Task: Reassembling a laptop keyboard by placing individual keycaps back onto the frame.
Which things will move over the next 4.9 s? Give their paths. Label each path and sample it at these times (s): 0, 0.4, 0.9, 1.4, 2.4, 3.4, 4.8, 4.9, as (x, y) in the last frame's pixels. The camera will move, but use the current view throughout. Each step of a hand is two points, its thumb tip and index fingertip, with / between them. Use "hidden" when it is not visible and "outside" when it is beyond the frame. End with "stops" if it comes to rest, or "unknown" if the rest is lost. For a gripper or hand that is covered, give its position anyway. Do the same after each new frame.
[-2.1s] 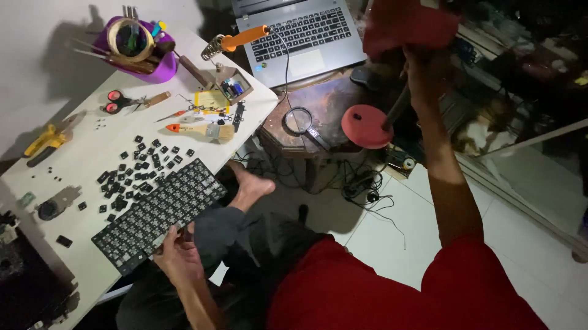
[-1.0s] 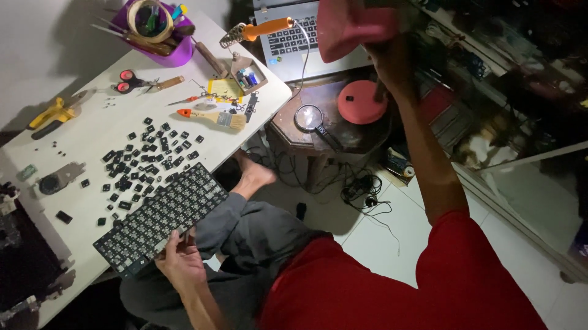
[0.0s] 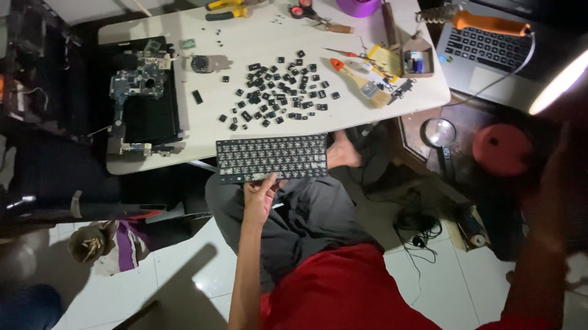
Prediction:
black laptop keyboard frame: (272, 159) (275, 161) (275, 162) (278, 162) (257, 166) (267, 163) (269, 164) (272, 162)
left hand: (273, 178)/(267, 173) (273, 182)/(268, 184) (273, 181)/(270, 185) (276, 183)/(269, 189) (256, 186)/(249, 192) (267, 185)/(264, 179) (260, 188)/(264, 176) (262, 187)/(266, 175)
right hand: (561, 142)/(560, 125) (461, 166)/(460, 158) (335, 315)/(316, 327) (256, 282)/(251, 278) (346, 125)/(344, 121) (343, 135)/(341, 120) (296, 48)/(297, 49) (292, 62)/(291, 60)

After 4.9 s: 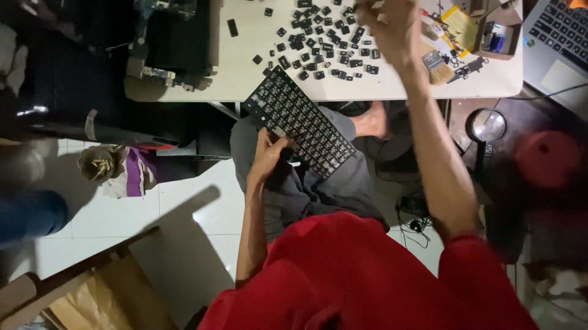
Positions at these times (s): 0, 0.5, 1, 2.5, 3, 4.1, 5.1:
black laptop keyboard frame: (300, 122) (328, 130) (337, 127) (336, 122) (334, 116) (352, 125) (348, 125)
red desk lamp: (548, 159) (548, 159) (548, 159) (528, 170) (536, 160) (579, 169) (579, 169)
small black keycap: hidden (320, 110) (327, 109) hidden hidden (340, 101) (336, 105)
left hand: (284, 146)/(290, 134) (311, 135)/(306, 105) (321, 136)/(322, 107) (317, 108)/(318, 114) (315, 102)/(315, 110) (327, 106)/(337, 97) (323, 112)/(331, 99)
right hand: (356, 10)/(355, 8) (324, 114)/(325, 106) (329, 114)/(332, 105) (551, 183)/(565, 179) (557, 162)/(577, 170) (346, 108)/(346, 101) (341, 111)/(346, 104)

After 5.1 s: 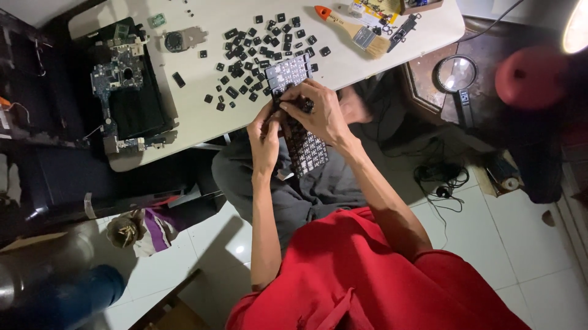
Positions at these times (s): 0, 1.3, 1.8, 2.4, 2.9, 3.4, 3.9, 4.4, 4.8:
right hand: (281, 106)/(283, 99) (279, 105)/(282, 99) (289, 95)/(296, 74) (286, 110)/(314, 66) (286, 109)/(316, 68) (284, 107)/(315, 62) (278, 109)/(280, 100) (280, 105)/(284, 100) (282, 104)/(285, 102)

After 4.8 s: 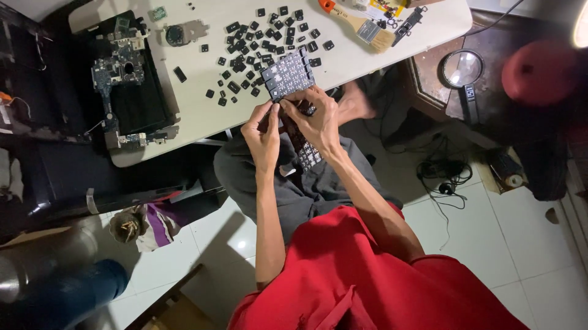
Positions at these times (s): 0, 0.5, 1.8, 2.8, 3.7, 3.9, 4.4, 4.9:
black laptop keyboard frame: (297, 109) (297, 110) (296, 111) (298, 110) (308, 115) (308, 115) (307, 114) (303, 116)
left hand: (273, 106)/(275, 97) (272, 106)/(277, 99) (268, 105)/(272, 101) (277, 105)/(278, 101) (283, 101)/(288, 101) (284, 101)/(289, 104) (281, 101)/(287, 98) (281, 102)/(283, 99)
right hand: (283, 101)/(286, 99) (285, 104)/(288, 101) (297, 93)/(313, 67) (283, 103)/(312, 59) (288, 102)/(312, 79) (287, 104)/(310, 78) (293, 103)/(304, 70) (289, 98)/(314, 65)

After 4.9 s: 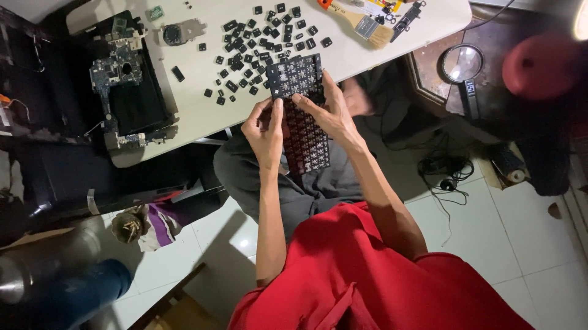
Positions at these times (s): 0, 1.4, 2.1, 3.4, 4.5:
black laptop keyboard frame: (300, 115) (293, 119) (307, 117) (310, 134) (291, 101)
left hand: (278, 101)/(280, 98) (274, 105)/(272, 102) (259, 163)/(224, 154) (301, 146)/(304, 161) (275, 127)/(280, 140)
right hand: (285, 96)/(311, 63) (286, 94)/(313, 66) (305, 84)/(329, 69) (298, 116)/(303, 94) (332, 95)/(337, 82)

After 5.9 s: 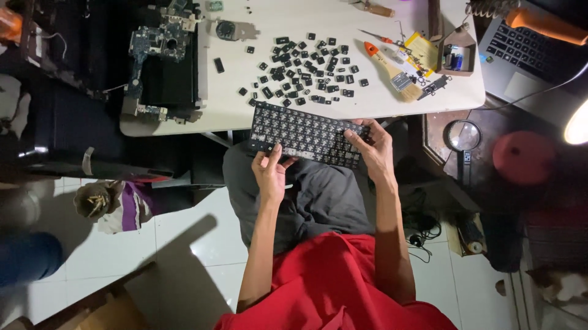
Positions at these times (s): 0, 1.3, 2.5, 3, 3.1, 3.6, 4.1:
black laptop keyboard frame: (308, 135) (272, 135) (283, 147) (284, 151) (284, 149) (282, 148) (280, 145)
left hand: (277, 146)/(276, 149) (244, 151)/(236, 149) (249, 161)/(254, 165) (251, 163)/(253, 165) (251, 161)/(252, 174) (248, 166)/(250, 157) (247, 164)/(248, 153)
right hand: (343, 132)/(352, 124) (367, 126)/(360, 113) (352, 133)/(363, 116) (349, 131)/(360, 113) stops

